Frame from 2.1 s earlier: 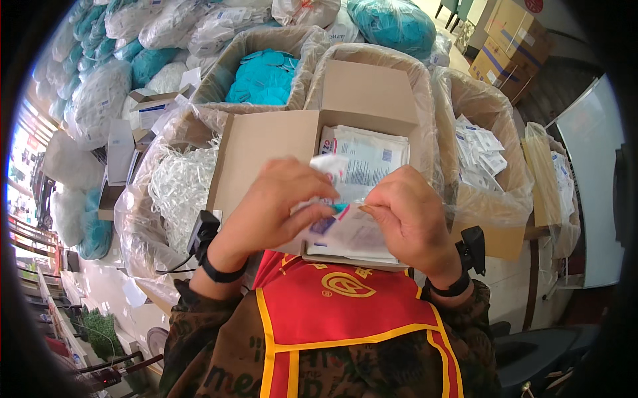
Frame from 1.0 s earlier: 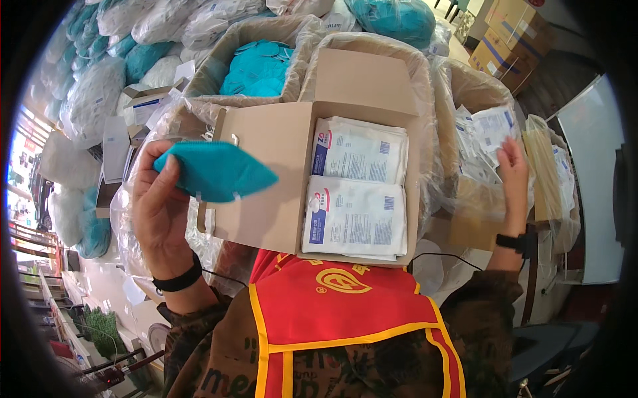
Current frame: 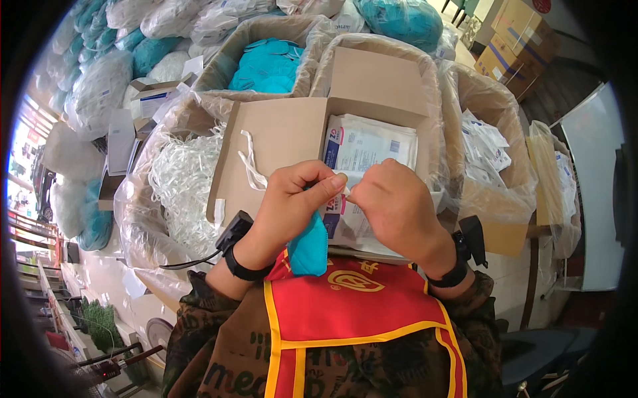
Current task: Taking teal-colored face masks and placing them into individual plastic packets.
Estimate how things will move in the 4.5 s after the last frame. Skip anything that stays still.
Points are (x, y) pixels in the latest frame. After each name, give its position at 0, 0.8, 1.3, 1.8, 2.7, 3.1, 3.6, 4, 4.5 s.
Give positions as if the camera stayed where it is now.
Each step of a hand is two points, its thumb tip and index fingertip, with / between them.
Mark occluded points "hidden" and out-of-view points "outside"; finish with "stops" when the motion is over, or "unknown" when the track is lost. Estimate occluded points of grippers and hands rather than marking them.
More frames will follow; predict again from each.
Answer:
bunch of teal face masks: (308, 242) (293, 255) (262, 170) (251, 222) (287, 224) (284, 263) (259, 180) (186, 212) (258, 230)
white printed mask packet: (357, 214) (363, 219) (402, 228) (382, 226) (352, 267) (361, 255) (391, 218) (403, 235) (395, 236)
white printed mask packet: hidden hidden (360, 203) (360, 203) (346, 205) (345, 197) (358, 180) (345, 211) (342, 222)
left hand: (340, 182)/(339, 189) (332, 220)/(346, 196) (234, 161)/(217, 166) (244, 155)/(246, 171) (318, 157)/(312, 163) (332, 227)/(344, 203) (206, 169)/(209, 162) (139, 151)/(150, 161) (286, 169)/(270, 178)
right hand: (361, 201)/(361, 197) (378, 204)/(386, 200) (414, 190)/(427, 190) (368, 189)/(372, 179) (375, 276)/(369, 271) (375, 233)/(375, 227) (408, 161)/(409, 163) (378, 189)/(380, 188) (376, 202)/(370, 189)

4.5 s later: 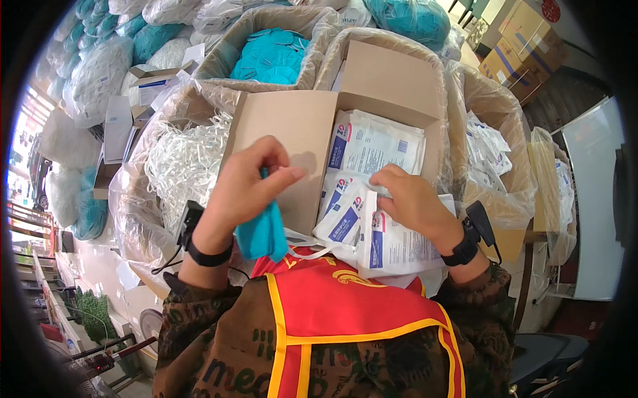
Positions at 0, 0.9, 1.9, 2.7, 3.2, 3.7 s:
bunch of teal face masks: (261, 229) (308, 248) (329, 225) (321, 142) (281, 133) (344, 189)
white printed mask packet: (401, 239) (386, 264) (454, 284) hidden hidden hidden
white printed mask packet: (346, 221) (349, 238) (367, 272) (442, 264) (530, 142) (493, 113)
white printed mask packet: (339, 189) (371, 199) (410, 209) hidden hidden hidden
left hand: (292, 166)/(275, 174) (352, 196)/(347, 200) (334, 229)/(348, 210) (308, 139)/(300, 155) (253, 124)/(247, 152) (360, 164)/(349, 155)
right hand: (381, 202)/(376, 189) (376, 236)/(382, 233) (475, 228)/(472, 221) (457, 298)/(449, 249) (534, 167)/(533, 162) (393, 290)/(396, 283)

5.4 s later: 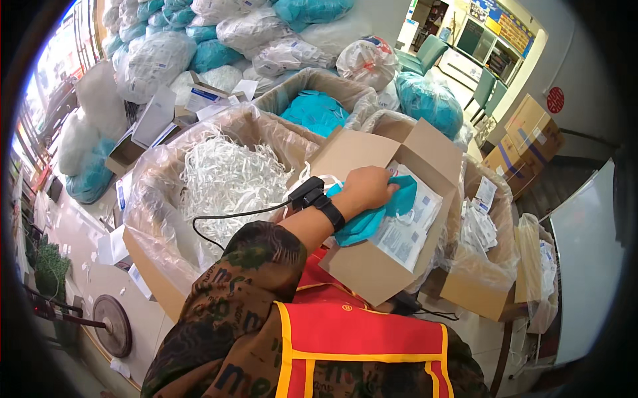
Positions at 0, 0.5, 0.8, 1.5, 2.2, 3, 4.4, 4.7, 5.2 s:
bunch of teal face masks: (379, 209) (379, 207) (382, 204) (381, 204) (381, 202) (378, 206) (382, 203) (382, 196) (388, 191)

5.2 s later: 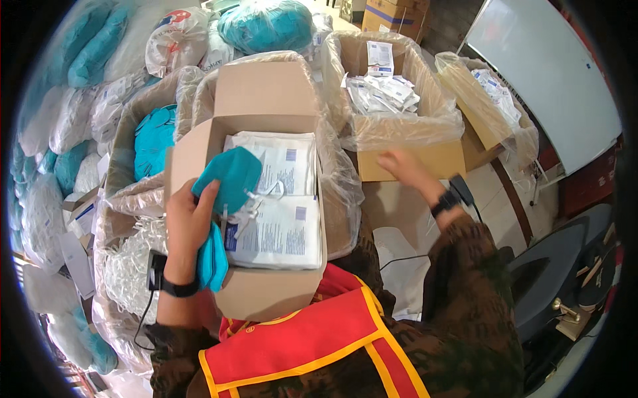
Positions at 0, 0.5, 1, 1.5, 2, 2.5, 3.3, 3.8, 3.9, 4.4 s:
bunch of teal face masks: (224, 199) (224, 193) (221, 196) (235, 218) (208, 244) (190, 288) (216, 319) (238, 298) stops
white printed mask packet: (272, 231) (272, 231) (272, 231) (272, 231) (272, 231) (278, 234) (287, 239) (279, 233) stops
open cardboard box of packets: (267, 197) (268, 194) (269, 194) (271, 196) (256, 223) stops
plastic-lined carton of empty packets: (391, 101) (391, 105) (397, 145) (388, 152) stops
left hand: (215, 182)/(210, 187) (210, 189)/(210, 197) (208, 186)/(208, 189) (222, 196)/(221, 198) (182, 228)/(198, 219) (113, 210)/(147, 234) (209, 249)/(205, 236) (236, 233)/(236, 234) (236, 236)/(234, 236) (237, 240)/(233, 241)
right hand: (379, 161)/(384, 157) (350, 132)/(361, 131) (365, 215)/(373, 210) (346, 222)/(349, 195) (267, 209)/(261, 181) (224, 288)/(215, 280) (272, 231)/(273, 213) (263, 240)/(257, 233) (260, 234)/(253, 225) (260, 236)/(257, 226)

